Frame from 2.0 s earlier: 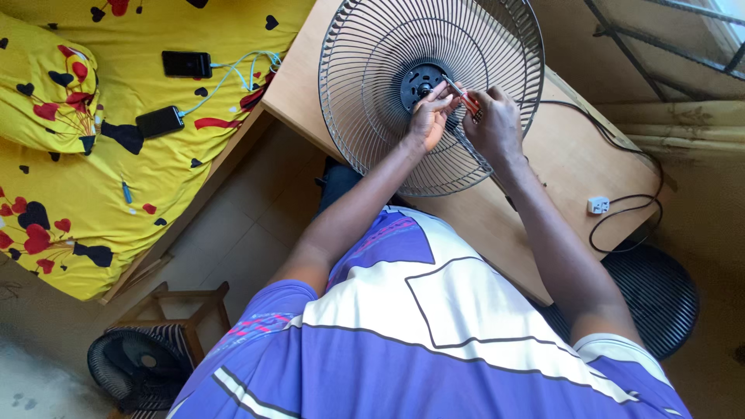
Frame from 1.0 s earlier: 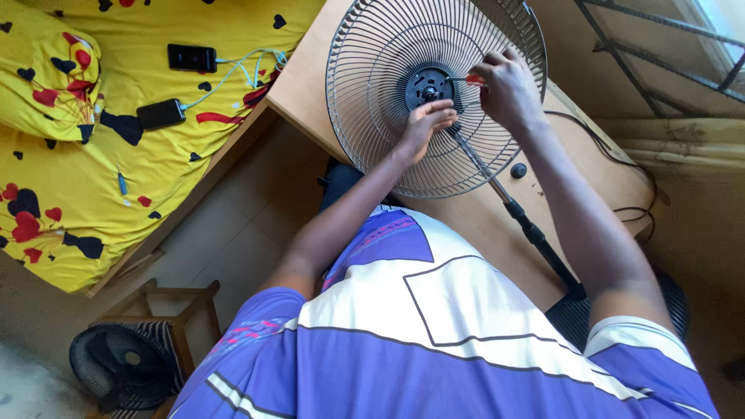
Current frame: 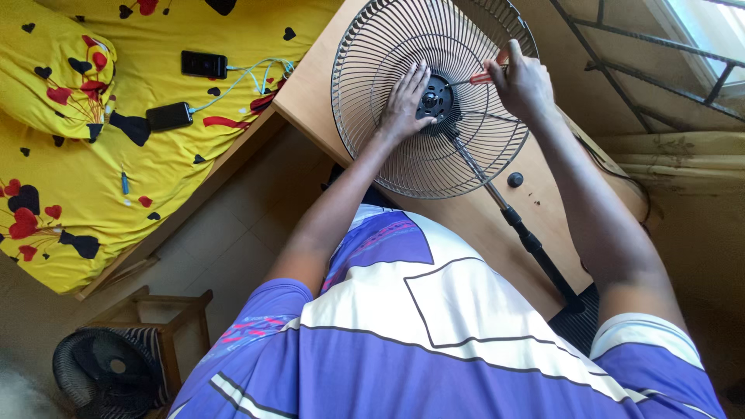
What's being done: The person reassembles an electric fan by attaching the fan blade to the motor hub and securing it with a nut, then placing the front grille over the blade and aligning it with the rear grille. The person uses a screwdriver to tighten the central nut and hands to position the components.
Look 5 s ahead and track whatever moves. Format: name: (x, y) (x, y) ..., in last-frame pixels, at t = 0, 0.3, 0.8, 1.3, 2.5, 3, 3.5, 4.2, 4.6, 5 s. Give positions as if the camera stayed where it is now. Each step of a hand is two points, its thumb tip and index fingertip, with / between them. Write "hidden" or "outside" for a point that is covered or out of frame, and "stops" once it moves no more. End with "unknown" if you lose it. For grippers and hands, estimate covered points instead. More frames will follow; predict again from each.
red-handled screwdriver: (477, 79) (476, 79) (465, 77) (461, 76) (464, 81) (456, 85) (465, 80) (472, 78) (464, 82) (463, 79)
left hand: (434, 121)/(427, 68) (437, 122)/(427, 68) (437, 121)/(435, 73) (439, 114)/(441, 92) (440, 114)/(445, 91) (437, 110)/(442, 91) (438, 112)/(443, 89) (439, 116)/(443, 93) (440, 119)/(440, 96) (450, 117)/(445, 98)
right hand: (487, 64)/(505, 55) (485, 87)/(495, 63) (460, 72)/(488, 62) (457, 79)/(477, 56) (469, 79)/(490, 71) (455, 91)/(469, 76) (471, 85)/(476, 57) (478, 55)/(502, 52) (466, 82)/(484, 62) (471, 82)/(490, 61)

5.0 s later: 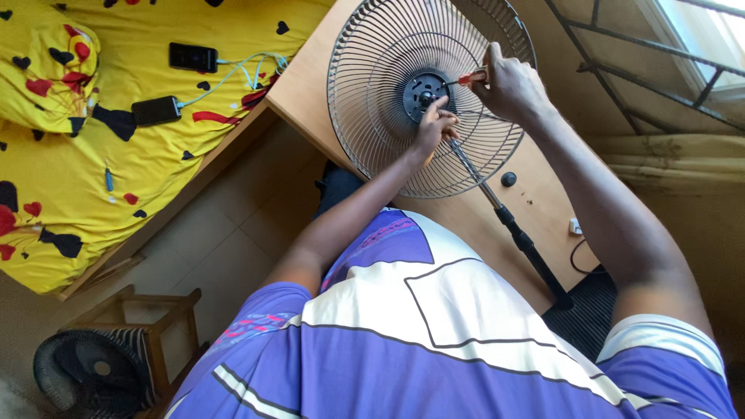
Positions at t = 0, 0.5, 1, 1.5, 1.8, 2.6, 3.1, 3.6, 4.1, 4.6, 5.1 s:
red-handled screwdriver: (466, 79) (464, 80) (463, 81) (466, 74) (468, 72) (471, 62) (496, 101) (486, 123) (473, 105) (478, 95) (494, 81)
small metal screw: hidden hidden hidden hidden hidden hidden hidden hidden hidden (442, 73) (463, 76)
left hand: (451, 118)/(444, 98) (457, 107)/(438, 85) (457, 108)/(442, 85) (453, 109)/(440, 87) (450, 108)/(439, 87) (449, 109)/(442, 93) (440, 66)/(431, 64) (432, 79)/(429, 77) (434, 86)/(429, 78) (448, 66)/(444, 71) (451, 72)/(461, 82)
right hand: (474, 82)/(492, 61) (467, 85)/(490, 63) (470, 93)/(466, 76) (467, 76)/(488, 46) (477, 59)/(498, 42) (488, 46)/(495, 50) (490, 112)/(486, 106) (475, 133)/(475, 127) (460, 111)/(461, 108) (464, 97)/(463, 100) (469, 78)/(468, 73)

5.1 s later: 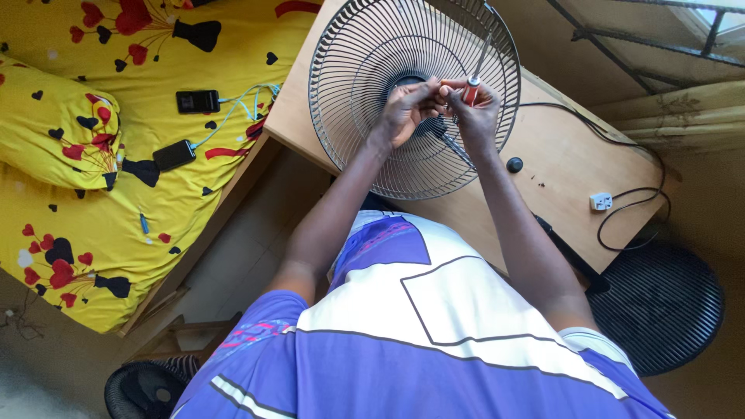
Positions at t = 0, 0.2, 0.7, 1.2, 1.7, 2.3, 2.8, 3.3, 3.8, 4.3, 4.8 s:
red-handled screwdriver: (473, 86) (467, 85) (447, 99) (455, 106) (457, 104) (465, 82) (467, 69) (466, 68) (467, 75) stops
small metal screw: (441, 86) (440, 89) (409, 74) (410, 78) (414, 84) (431, 74) hidden hidden hidden hidden hidden
left hand: (430, 84)/(441, 91) (433, 94)/(439, 91) (406, 78)/(418, 81) (406, 79)/(413, 82) (411, 80)/(417, 85) (429, 66)/(431, 74) (436, 69)/(435, 68) (415, 68)/(423, 58) (431, 123)/(407, 53) stops
right hand: (446, 88)/(446, 83) (443, 90)/(441, 83) (454, 99)/(449, 91) (454, 107)/(455, 98) (453, 116)/(455, 97) (468, 91)/(467, 77) (460, 76)/(466, 64) stops

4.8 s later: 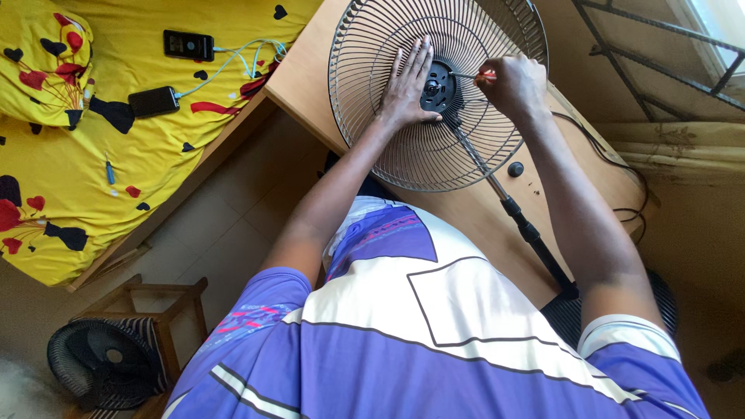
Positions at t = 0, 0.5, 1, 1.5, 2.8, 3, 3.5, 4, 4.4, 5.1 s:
red-handled screwdriver: (478, 77) (463, 75) (458, 76) (464, 66) (468, 57) (464, 59) (462, 60) (442, 130) (473, 101) (471, 88)
left hand: (440, 123)/(427, 49) (441, 124)/(427, 50) (443, 120)/(428, 48) (442, 120)/(429, 47) (442, 122)/(429, 49) (442, 120)/(429, 47) (441, 119)/(428, 45) (438, 109)/(422, 52) stops
right hand: (479, 78)/(481, 71) (471, 80)/(481, 84) (474, 92)/(472, 85) (472, 73)/(470, 55) (468, 55)/(480, 19) (460, 49)/(485, 13) (473, 46)/(479, 36) (428, 144)/(463, 116) (471, 113)/(480, 105) (477, 96)/(480, 83)

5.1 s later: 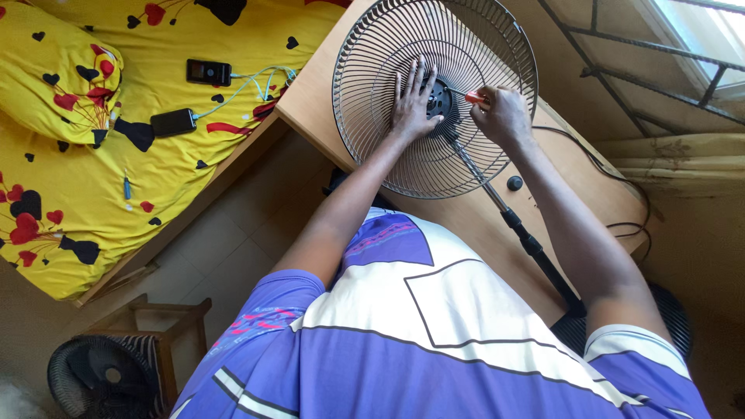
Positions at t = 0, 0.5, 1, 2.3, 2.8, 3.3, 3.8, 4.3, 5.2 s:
red-handled screwdriver: (471, 99) (469, 94) (469, 93) (454, 75) (457, 75) (453, 78) (451, 78) (451, 81) (457, 92)
right hand: (477, 106)/(480, 94) (475, 101)/(470, 89) (475, 101)/(471, 91) (450, 61)/(463, 36) (451, 59)/(477, 51) (447, 67)/(463, 36) (447, 66)/(456, 43) (453, 70)/(476, 57) (455, 84)/(479, 75)

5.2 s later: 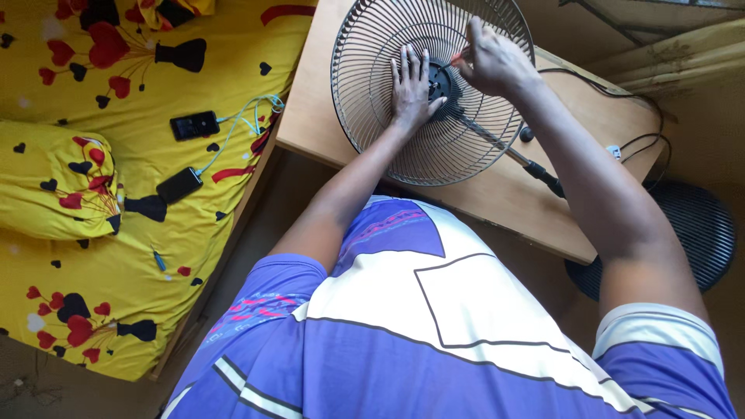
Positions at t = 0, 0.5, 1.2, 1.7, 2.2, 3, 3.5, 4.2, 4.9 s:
right hand: (453, 53)/(475, 35) (456, 50)/(481, 36) (455, 48)/(478, 33) (460, 41)/(492, 47) (451, 47)/(473, 38) (453, 53)/(475, 38) (448, 65)/(464, 49) (451, 59)/(474, 33) (446, 54)/(479, 56)

